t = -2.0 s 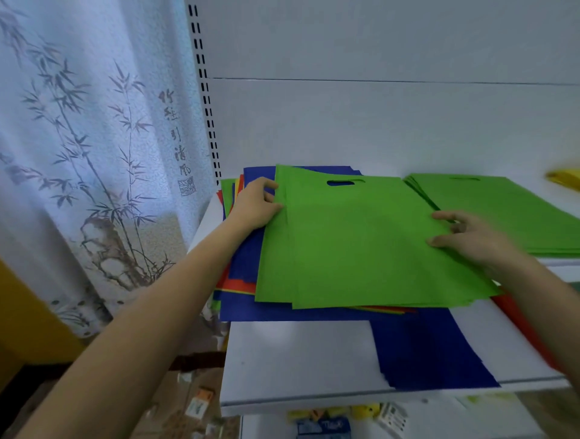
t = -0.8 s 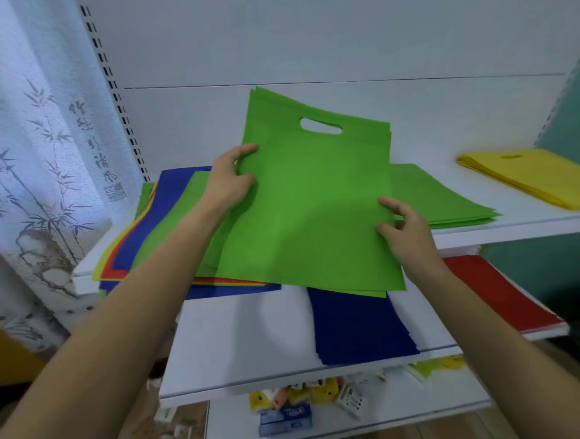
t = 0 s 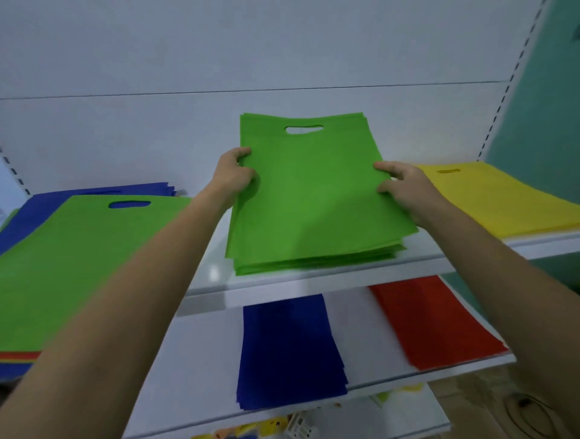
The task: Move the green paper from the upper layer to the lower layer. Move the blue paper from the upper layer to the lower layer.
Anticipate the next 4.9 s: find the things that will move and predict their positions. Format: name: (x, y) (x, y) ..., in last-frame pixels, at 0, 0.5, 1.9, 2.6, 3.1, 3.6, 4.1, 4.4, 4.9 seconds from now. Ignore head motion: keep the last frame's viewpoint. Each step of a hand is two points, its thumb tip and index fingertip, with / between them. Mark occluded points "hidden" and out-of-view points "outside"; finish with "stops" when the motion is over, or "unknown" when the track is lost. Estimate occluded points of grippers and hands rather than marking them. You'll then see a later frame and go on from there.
bunch of green bags: (313, 190) (317, 224) (362, 211) (362, 211) (362, 211) hidden hidden hidden hidden
green bag: (72, 267) (72, 267) (104, 262) (109, 260) (235, 222) (319, 216) (313, 218) (319, 216) (319, 216)
blue bag: (32, 215) (32, 215) (32, 215) (32, 215) (32, 215) (32, 215) (32, 215) (32, 215) (160, 233)
left hand: (251, 176)/(246, 151) (263, 209)/(265, 202) (15, 233)/(23, 216) (63, 237)/(54, 205) (191, 189)/(171, 156) (280, 198)/(268, 168) (267, 192)/(253, 178) (157, 183)/(146, 164) (3, 230)/(3, 210)
right hand: (379, 188)/(372, 163) (375, 217)/(371, 198) (129, 265)/(163, 239) (134, 271)/(152, 236) (287, 241)/(298, 211) (378, 216)/(380, 193) (361, 204)/(364, 187) (247, 203)/(248, 184) (136, 241)/(161, 224)

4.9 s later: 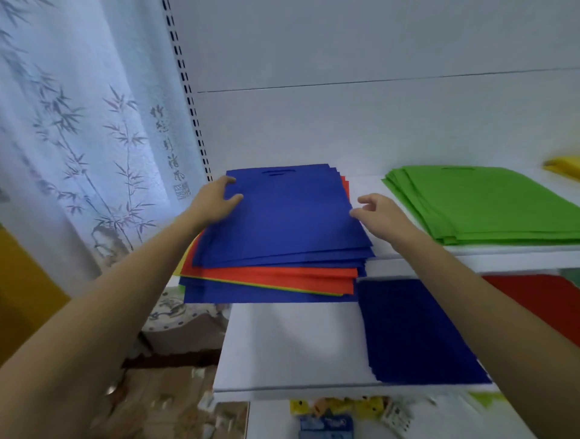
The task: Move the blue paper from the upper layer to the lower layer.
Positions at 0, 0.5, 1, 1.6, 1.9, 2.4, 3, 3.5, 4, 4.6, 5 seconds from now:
blue bag: (285, 215) (297, 215) (309, 220) (313, 224) (331, 221) (508, 351) outside (409, 338) (417, 331) stops
left hand: (241, 194)/(233, 179) (249, 208)/(239, 196) (250, 204)/(237, 192) (262, 203)/(252, 180) (272, 193)/(269, 170) (438, 338)/(444, 310) (404, 407)/(400, 386) (370, 313)/(368, 301) (382, 334)/(377, 322) (430, 422)/(417, 386) (349, 254)/(346, 221)
right hand: (350, 208)/(357, 196) (348, 224)/(358, 208) (371, 233)/(369, 229) (366, 231)/(369, 205) (405, 236)/(399, 203) outside outside (469, 351)/(462, 333) (477, 380)/(473, 360) outside/(479, 433) (424, 293)/(403, 258)

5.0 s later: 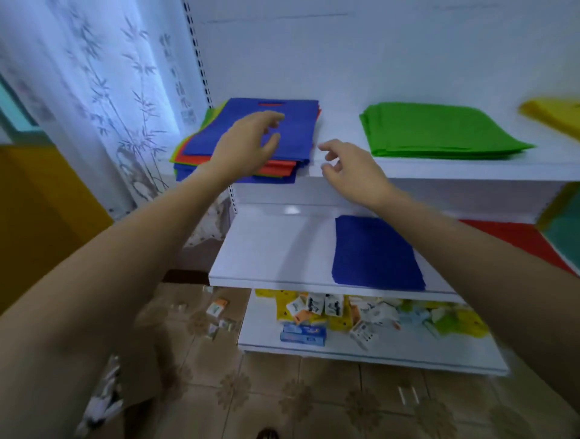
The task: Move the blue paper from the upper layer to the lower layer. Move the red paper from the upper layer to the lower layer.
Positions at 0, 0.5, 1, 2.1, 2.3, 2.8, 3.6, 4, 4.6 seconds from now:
bunch of blue bags: (272, 131) (272, 131) (275, 137) (290, 144) (300, 147) (397, 220) (382, 261) (374, 253) (374, 251)
left hand: (274, 133)/(278, 114) (215, 115)/(215, 107) (227, 122)/(229, 120) (245, 120)/(244, 102) (253, 125)/(254, 104) (335, 193)/(340, 176) (346, 245)/(352, 239) (345, 241)/(343, 231) (356, 254)/(352, 240)
right hand: (324, 164)/(319, 144) (300, 128)/(307, 118) (302, 140)/(322, 131) (327, 145)/(331, 124) (346, 148)/(347, 124) (464, 280)/(462, 248) (427, 280)/(422, 266) (410, 266)/(409, 255) (419, 289)/(409, 271)

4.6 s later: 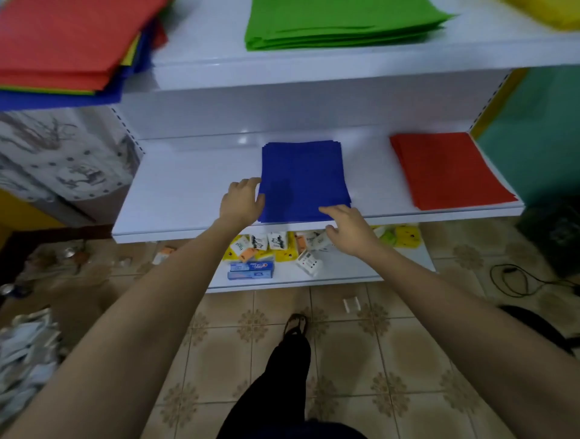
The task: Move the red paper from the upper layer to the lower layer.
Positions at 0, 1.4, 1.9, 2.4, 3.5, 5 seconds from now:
red bag: (68, 36) (112, 39) (123, 44) (142, 56) (383, 292) (436, 181)
left hand: (260, 192)/(257, 175) (22, 12)/outside outside (37, 4)/outside (328, 245)/(335, 226) (417, 160)/(416, 147)
right hand: (328, 224)/(320, 204) (122, 14)/outside (136, 18)/outside (145, 39)/(169, 16) (441, 388)/(459, 350) (512, 181)/(504, 166)

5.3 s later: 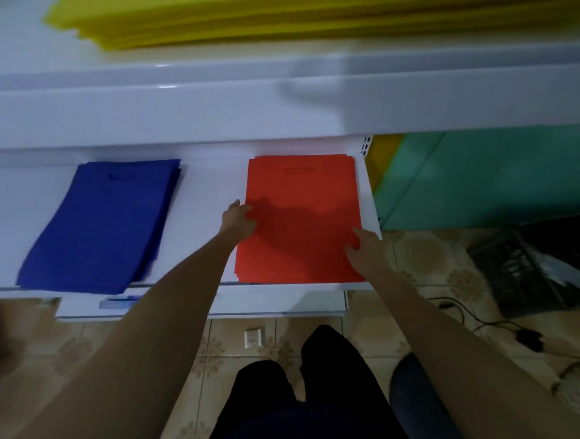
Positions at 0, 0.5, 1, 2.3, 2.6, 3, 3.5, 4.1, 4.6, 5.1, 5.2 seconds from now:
red bag: (301, 220) (298, 198) stops
red bag: outside outside outside outside outside outside outside outside (178, 418) (263, 288) (277, 265)
left hand: (253, 220)/(250, 204) (102, 345)/(104, 316) outside outside outside outside unknown
right hand: (347, 247)/(352, 228) (189, 352)/(176, 322) outside outside outside outside unknown

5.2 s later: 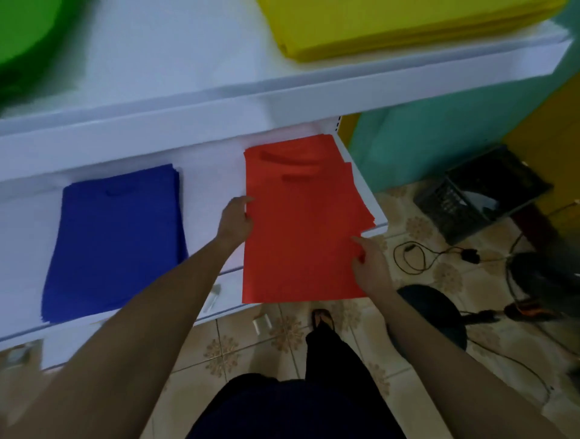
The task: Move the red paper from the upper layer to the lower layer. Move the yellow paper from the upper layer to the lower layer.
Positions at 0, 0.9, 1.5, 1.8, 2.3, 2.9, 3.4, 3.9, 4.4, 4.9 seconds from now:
red bag: (302, 234) (297, 189) stops
left hand: (248, 216)/(252, 198) (239, 282)/(223, 264) outside unknown
right hand: (358, 258)/(352, 237) (313, 280)/(298, 258) outside outside unknown

